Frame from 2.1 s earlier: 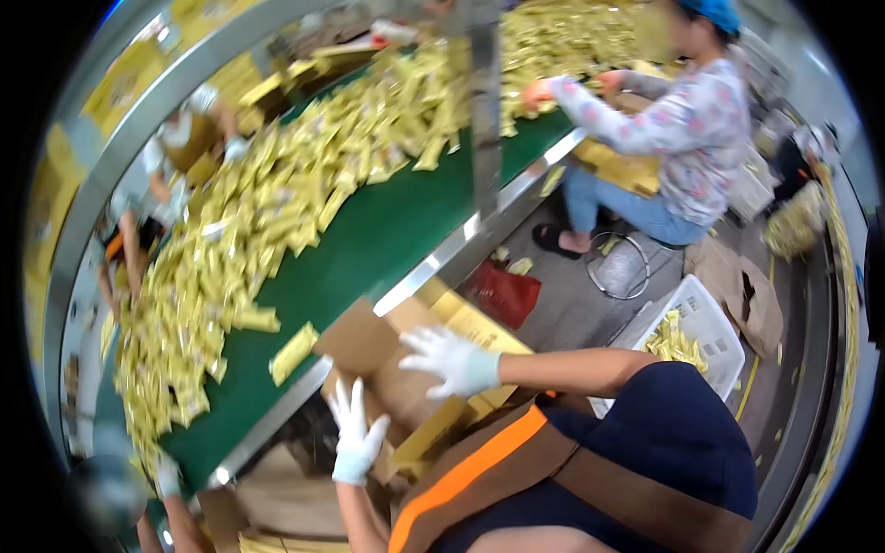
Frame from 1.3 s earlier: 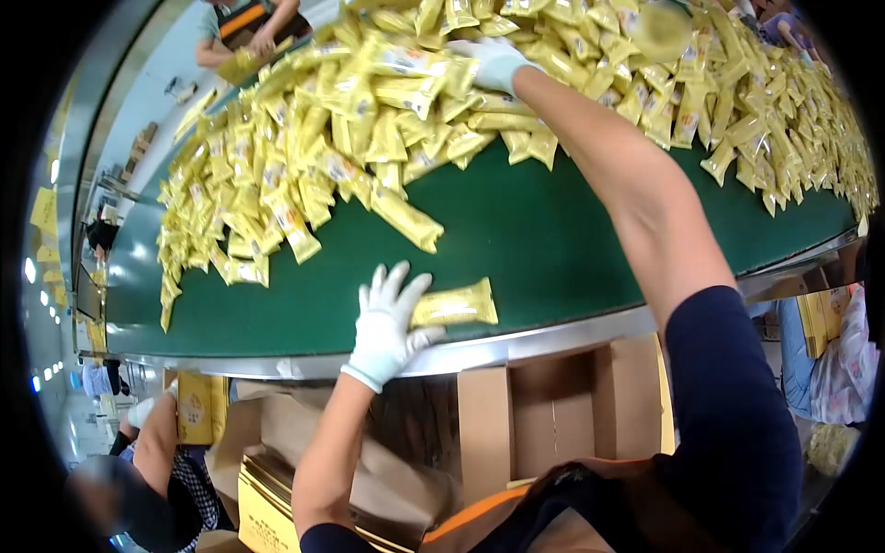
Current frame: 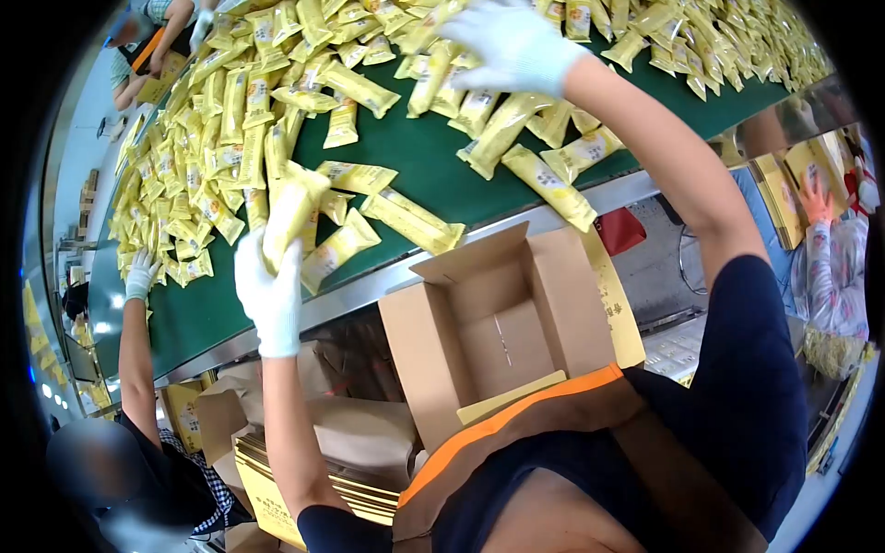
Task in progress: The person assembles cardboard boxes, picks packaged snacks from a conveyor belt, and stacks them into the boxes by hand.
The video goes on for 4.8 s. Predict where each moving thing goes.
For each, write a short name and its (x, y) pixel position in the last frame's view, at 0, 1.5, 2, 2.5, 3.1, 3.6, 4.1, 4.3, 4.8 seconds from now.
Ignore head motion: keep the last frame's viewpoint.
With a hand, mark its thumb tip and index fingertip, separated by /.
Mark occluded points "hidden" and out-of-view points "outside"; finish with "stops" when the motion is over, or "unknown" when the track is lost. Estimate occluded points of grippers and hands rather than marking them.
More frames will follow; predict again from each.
bunch of yellow snack packets: (290, 214) (383, 204) (391, 223) (352, 195) (329, 209) (352, 209) (356, 209) (354, 207) (335, 231)
bunch of yellow snack packets: hidden (553, 101) (552, 153) (520, 174) (543, 171) (543, 168) (520, 160) (526, 159) (560, 296)
left hand: (295, 243)/(269, 228) (383, 233)/(357, 197) (390, 262)/(367, 207) (351, 231)/(334, 185) (347, 251)/(295, 180) (366, 248)/(317, 186) (369, 247)/(324, 186) (368, 242)/(326, 174) (333, 250)/(333, 210)
right hand: (454, 78)/(446, 33) (583, 129)/(566, 90) (579, 182)/(560, 134) (551, 192)/(520, 135) (575, 211)/(538, 143) (562, 196)/(546, 146) (550, 195)/(529, 129) (552, 189)/(518, 124) (616, 319)/(548, 261)

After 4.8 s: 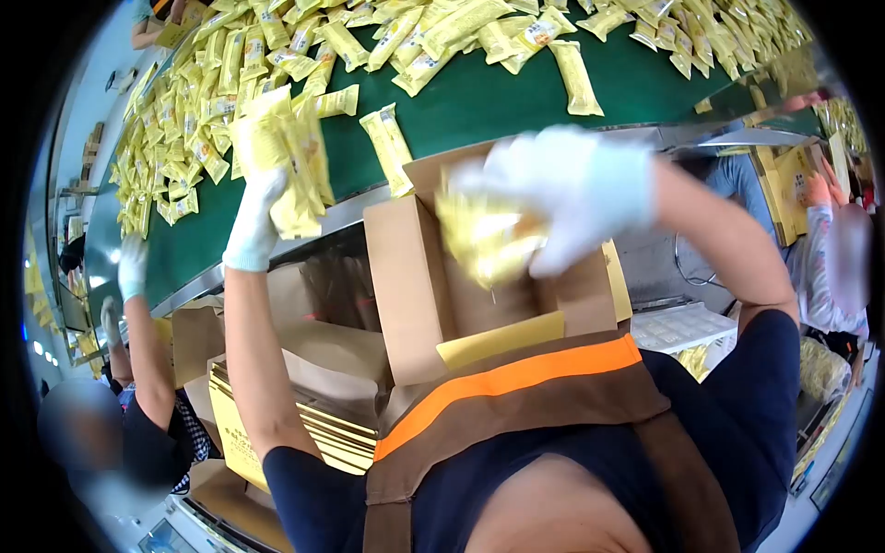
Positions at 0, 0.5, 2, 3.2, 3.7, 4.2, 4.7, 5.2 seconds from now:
bunch of yellow snack packets: (290, 159) (502, 239) (512, 218) stops
bunch of yellow snack packets: (491, 232) (478, 333) (528, 276) stops
bunch of yellow snack packets: hidden hidden (471, 42) (447, 72) (467, 95) (422, 48) (465, 70) (388, 94)
bunch of yellow snack packets: hidden hidden (553, 77) (557, 79) (516, 58) (554, 75) (563, 56) (578, 158)
left hand: (283, 172)/(295, 144) (493, 271)/(511, 210) (449, 54)/(462, 21) (457, 91)/(430, 58) (474, 124)/(461, 72) (450, 47)/(411, 16) (481, 94)/(442, 29) (434, 86)/(390, 48)
right hand: (535, 254)/(465, 188) (496, 340)/(462, 307) (577, 86)/(576, 78) (573, 102)/(564, 49) (524, 72)/(509, 38) (569, 95)/(559, 54) (584, 82)/(582, 37) (626, 191)/(569, 106)

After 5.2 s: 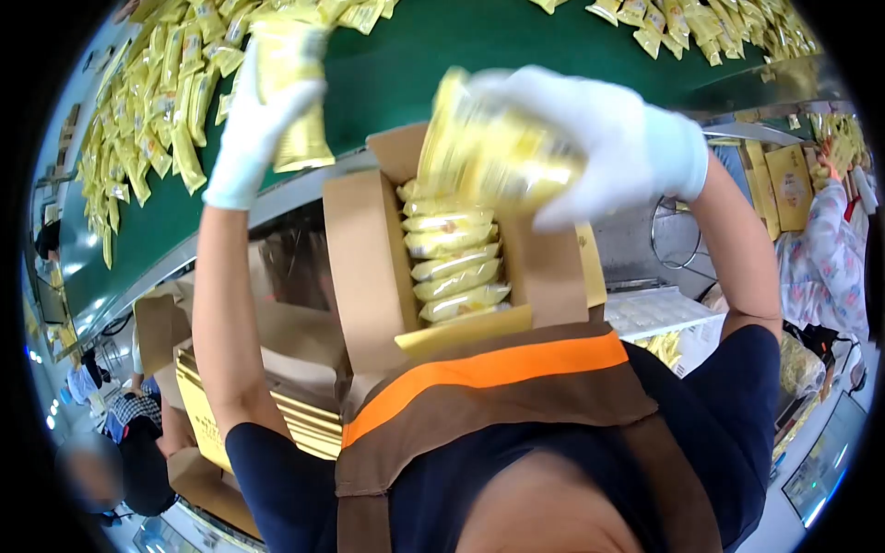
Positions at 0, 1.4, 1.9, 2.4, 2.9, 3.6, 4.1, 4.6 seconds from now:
yellow cardboard box: (454, 252) (454, 252) (454, 252) (454, 252) (454, 252) (454, 252) (490, 235) hidden
bunch of yellow snack packets: (293, 90) (457, 199) (457, 199) (457, 199) (457, 199) hidden hidden hidden
bunch of yellow snack packets: (495, 152) (472, 270) (472, 270) (472, 270) (472, 270) hidden hidden hidden
bunch of yellow snack packets: hidden (302, 111) (383, 52) (349, 42) (319, 95) (511, 197) (494, 206) hidden
bunch of yellow snack packets: hidden (334, 62) (512, 92) (520, 56) (477, 11) (478, 309) (490, 266) hidden
left hand: (320, 85)/(294, 40) (308, 134)/(289, 86) (370, 77)/(355, 50) (355, 78)/(347, 61) (332, 116)/(333, 96) (477, 222)/(491, 162) (484, 227)/(475, 168) (372, 215)/(378, 176)
right hand: (546, 196)/(470, 95) (377, 60)/(355, 42) (555, 100)/(534, 63) (541, 75)/(534, 48) (482, 29)/(465, 10) (510, 315)/(482, 297) (553, 223)/(541, 220) unknown

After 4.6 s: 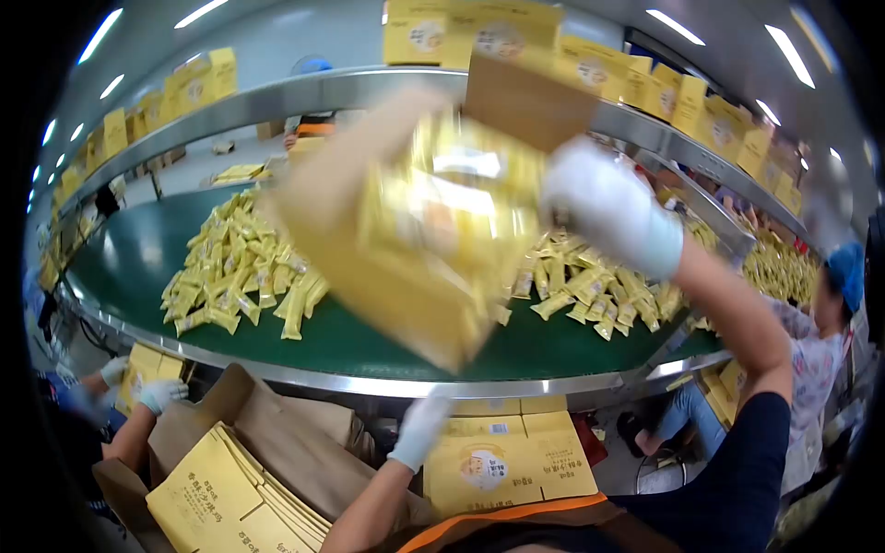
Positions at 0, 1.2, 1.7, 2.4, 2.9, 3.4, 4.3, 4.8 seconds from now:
yellow cardboard box: (505, 463) (511, 461) (516, 467) (546, 427) (558, 447) (547, 456) (537, 438) (523, 445)
left hand: (453, 411)/(457, 395) (434, 427)/(421, 409) (438, 432)/(434, 430) (480, 403)/(479, 385) (551, 432)/(557, 418) (577, 429)/(566, 386) (513, 401)/(511, 376) (514, 451)/(511, 415)
right hand: (550, 215)/(550, 205) (566, 451)/(580, 429) (582, 459)/(587, 438) (614, 409)/(619, 392) (572, 466)/(567, 457) (596, 428)/(588, 420) (544, 486)/(537, 469) (566, 450)/(568, 417)

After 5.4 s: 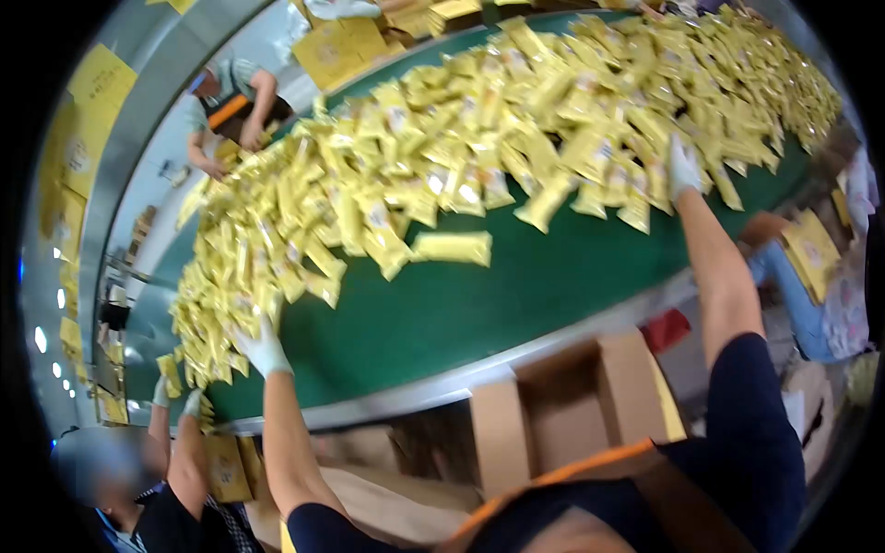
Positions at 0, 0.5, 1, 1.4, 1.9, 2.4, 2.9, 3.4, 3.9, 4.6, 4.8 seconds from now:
bunch of yellow snack packets: hidden hidden hidden (503, 342) (514, 300) (560, 292) (526, 307) (532, 316) (522, 307) (486, 287) (493, 285)
bunch of yellow snack packets: hidden hidden hidden hidden (569, 253) (589, 216) (598, 279) (683, 224) (663, 229) (666, 174) (660, 171)
left hand: (269, 311)/(242, 317) (352, 293)/(330, 275) (390, 276)/(378, 264) (441, 274)/(416, 248) (520, 327)/(507, 290) (546, 315)/(552, 278) (528, 328)/(519, 290) (528, 344)/(520, 297) (519, 340)/(498, 294) (509, 320)/(467, 301) (519, 321)/(466, 291)
right hand: (664, 133)/(677, 137) (461, 217)/(469, 190) (444, 172)/(461, 149) (552, 181)/(537, 168) (585, 270)/(585, 243) (603, 240)/(607, 221) (611, 293)/(617, 264) (680, 190)/(672, 197) (665, 252)/(673, 198) (651, 159)/(653, 150) (648, 157)/(644, 155)

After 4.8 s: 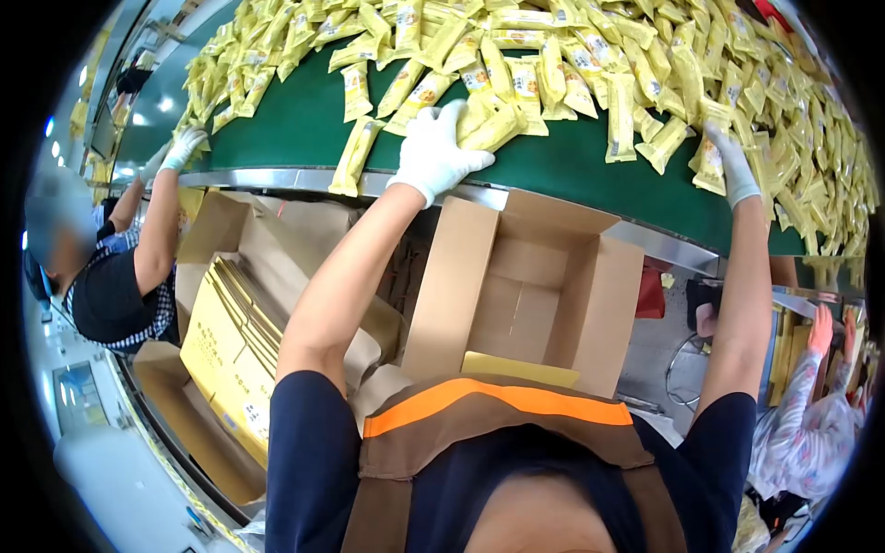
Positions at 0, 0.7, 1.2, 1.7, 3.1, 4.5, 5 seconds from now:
bunch of yellow snack packets: (488, 124) (387, 143) (410, 162) (394, 154) (562, 282) (569, 271) (569, 271)
bunch of yellow snack packets: (712, 147) (721, 161) (694, 188) (697, 193) (532, 345) (561, 335) (561, 335)
bunch of yellow snack packets: hidden hidden hidden hidden hidden (590, 135) (547, 148)
bunch of yellow snack packets: hidden hidden hidden hidden hidden (737, 180) (693, 230)
left hand: (492, 163)/(458, 111) (398, 156)/(371, 124) (413, 201)/(378, 123) (401, 186)/(378, 123) (545, 305)/(569, 283) (590, 171)/(599, 95) (534, 171)/(533, 122)
right hand: (708, 122)/(706, 125) (707, 150)/(723, 140) (687, 217)/(717, 171) (691, 214)/(705, 163) (523, 377)/(506, 368) (726, 199)/(744, 186) (702, 253)/(710, 235)

